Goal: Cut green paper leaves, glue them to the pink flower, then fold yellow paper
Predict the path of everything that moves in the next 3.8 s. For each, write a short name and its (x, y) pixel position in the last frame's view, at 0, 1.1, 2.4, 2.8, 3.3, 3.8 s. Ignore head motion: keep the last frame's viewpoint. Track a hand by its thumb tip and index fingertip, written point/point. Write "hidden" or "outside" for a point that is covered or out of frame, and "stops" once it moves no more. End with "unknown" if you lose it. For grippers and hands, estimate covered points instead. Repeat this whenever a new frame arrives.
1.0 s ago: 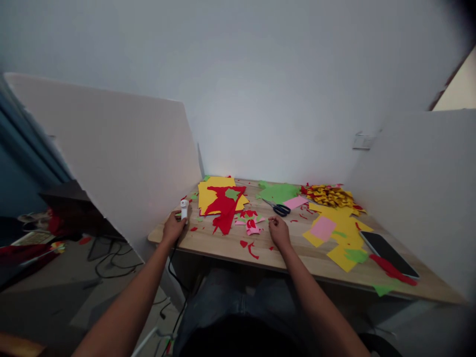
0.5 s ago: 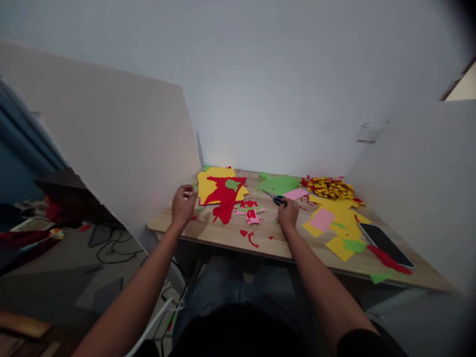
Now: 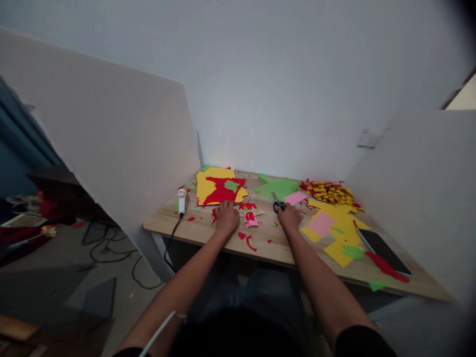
small green paper piece: (231, 185) (231, 185) (231, 185) (234, 187) (237, 187) (232, 216)
left hand: (235, 212)/(234, 206) (243, 211)/(241, 206) (236, 201)/(237, 194) (241, 201)/(240, 198) (229, 192)/(228, 197) (227, 204)/(229, 207)

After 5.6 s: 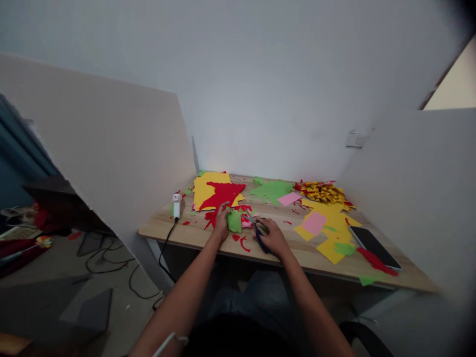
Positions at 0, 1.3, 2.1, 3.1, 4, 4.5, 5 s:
left hand: (233, 211)/(229, 204) (242, 213)/(241, 211) (245, 218)/(242, 214) (242, 215)/(238, 211) stops

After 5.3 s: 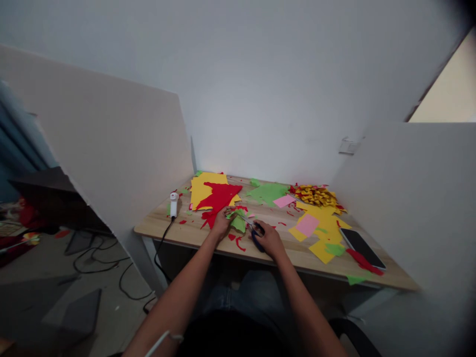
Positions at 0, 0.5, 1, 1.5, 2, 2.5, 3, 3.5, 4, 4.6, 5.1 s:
left hand: (239, 214)/(234, 209) (236, 210)/(234, 211) (234, 210)/(234, 208) (236, 211)/(235, 213) (235, 210)/(235, 211) (238, 213)/(237, 212) (239, 214)/(238, 214) stops

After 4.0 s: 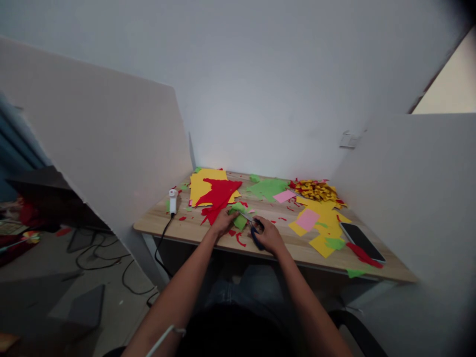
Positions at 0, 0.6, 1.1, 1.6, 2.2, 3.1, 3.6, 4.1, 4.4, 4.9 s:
left hand: (241, 213)/(240, 212) (241, 212)/(241, 212) (241, 211)/(241, 212) (240, 212)/(240, 207) (241, 211)/(237, 207) (236, 211)/(236, 202) (238, 213)/(237, 204) (238, 212)/(235, 209) (238, 209)/(238, 208) (239, 211)/(235, 205)

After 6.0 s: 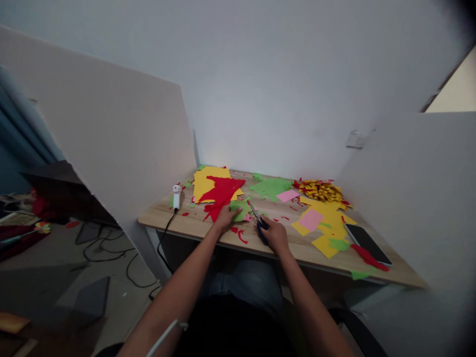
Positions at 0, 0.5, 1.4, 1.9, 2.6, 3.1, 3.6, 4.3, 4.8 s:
black-handled scissors: (259, 221) (258, 220) (267, 215) (258, 220) (255, 223) (260, 217) (256, 223) (255, 222) (261, 217)

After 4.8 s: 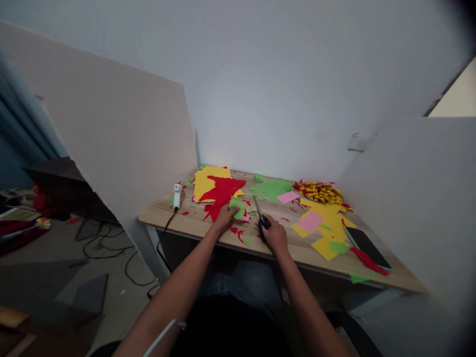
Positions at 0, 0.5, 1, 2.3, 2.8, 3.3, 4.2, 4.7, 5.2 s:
left hand: (242, 207)/(240, 209) (245, 212)/(243, 211) (245, 212)/(243, 211) (244, 210)/(241, 211) (247, 215)/(244, 213) (242, 207)/(240, 209) (246, 211)/(245, 212) (241, 206)/(240, 213) (246, 213)/(244, 214)

